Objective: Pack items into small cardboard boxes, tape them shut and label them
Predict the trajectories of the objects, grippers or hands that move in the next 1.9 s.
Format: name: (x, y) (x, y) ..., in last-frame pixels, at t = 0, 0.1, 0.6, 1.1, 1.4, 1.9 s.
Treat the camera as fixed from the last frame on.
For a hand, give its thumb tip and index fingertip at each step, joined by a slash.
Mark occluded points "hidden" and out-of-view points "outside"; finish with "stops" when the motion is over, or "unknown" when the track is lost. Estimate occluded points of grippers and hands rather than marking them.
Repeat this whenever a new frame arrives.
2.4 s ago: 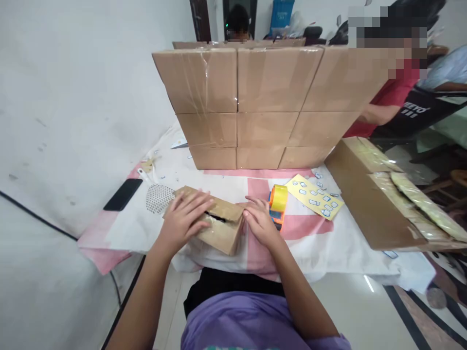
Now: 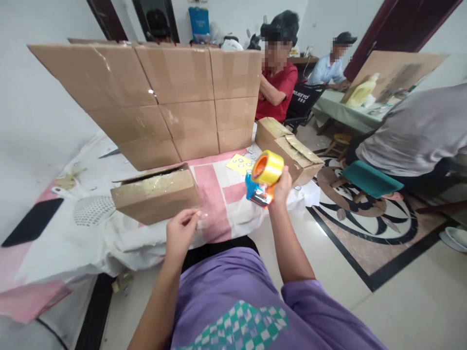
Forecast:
tape dispenser with yellow roll: (264, 177) (245, 181) (230, 181) stops
strip of clear tape: (205, 213) (200, 217) (199, 207) (193, 196) (154, 183) hidden
left hand: (199, 216)/(199, 216) (198, 210)/(197, 209) (194, 206)/(196, 203) (138, 187)/(136, 175) (155, 205)/(143, 181) (156, 203)/(161, 189)
right hand: (283, 169)/(266, 169) (256, 169)/(248, 170) (220, 191)/(220, 185) (205, 188)/(204, 193) (148, 175)/(154, 178) (193, 165)/(195, 159)

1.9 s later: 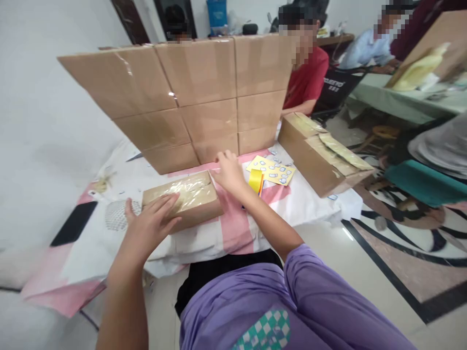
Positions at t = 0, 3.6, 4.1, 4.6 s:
small cardboard box with purple item: (182, 200) outside (358, 189) (338, 173)
right hand: (216, 169)/(217, 162) outside (347, 201)/(405, 197) unknown

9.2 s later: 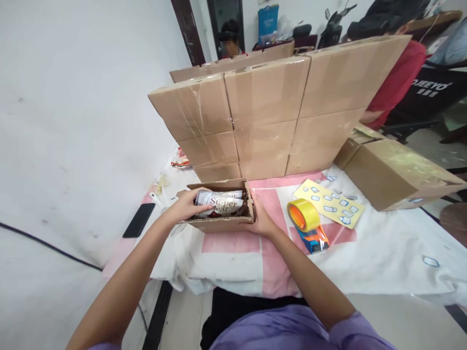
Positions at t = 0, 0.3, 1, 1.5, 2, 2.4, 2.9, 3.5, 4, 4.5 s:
small brown cardboard box: hidden (219, 206) (218, 207) (225, 206) (226, 208) (226, 209) (224, 209) (223, 209) (234, 215) (240, 219)
left hand: (214, 207)/(214, 196) (209, 208)/(211, 201) (183, 208)/(182, 193) (215, 212)/(218, 199) (221, 218)/(218, 201) (220, 220)/(218, 202) (221, 220)/(217, 201) (221, 222)/(217, 206) (224, 218)/(226, 218) (223, 214)/(226, 206)

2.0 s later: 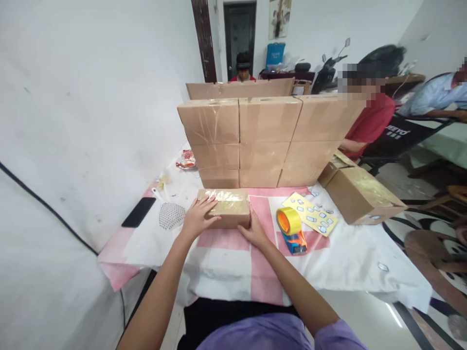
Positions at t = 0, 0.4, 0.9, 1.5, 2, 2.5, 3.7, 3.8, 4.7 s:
tape dispenser with yellow roll: (291, 229) (291, 229) (291, 229) (291, 229) (291, 229) (291, 229) (294, 224) (301, 222) (304, 243)
small brown cardboard box: (223, 208) (223, 208) (222, 208) (222, 208) (232, 214) (238, 216) (234, 218) stops
left hand: (220, 215)/(218, 200) (218, 217)/(218, 201) (219, 217)/(217, 200) (219, 218)/(217, 204) (223, 214)/(225, 214) (224, 210)/(226, 205) (290, 251)/(288, 260) (295, 255)/(293, 262) (303, 287)/(299, 292)
right hand: (239, 225)/(249, 201) (238, 227)/(249, 203) (241, 226)/(248, 203) (238, 226)/(248, 201) (248, 225)/(256, 199) (266, 227)/(270, 210) (317, 227)/(300, 229) (328, 223)/(308, 223) (338, 238)/(312, 225)

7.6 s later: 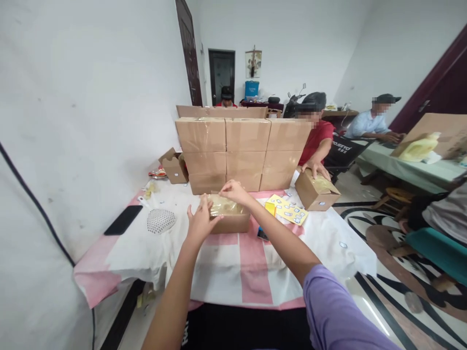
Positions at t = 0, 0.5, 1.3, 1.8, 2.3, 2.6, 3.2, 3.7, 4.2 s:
small blue-edged label sticker: hidden hidden hidden hidden (263, 213) (254, 215) (249, 218) hidden hidden
left hand: (220, 213)/(209, 194) (218, 217)/(221, 208) (221, 217)/(221, 207) (219, 218)/(220, 208) (213, 219)/(213, 210) (209, 221)/(208, 211) (217, 222)/(217, 214) stops
right hand: (220, 195)/(221, 196) (280, 201)/(277, 198) unknown

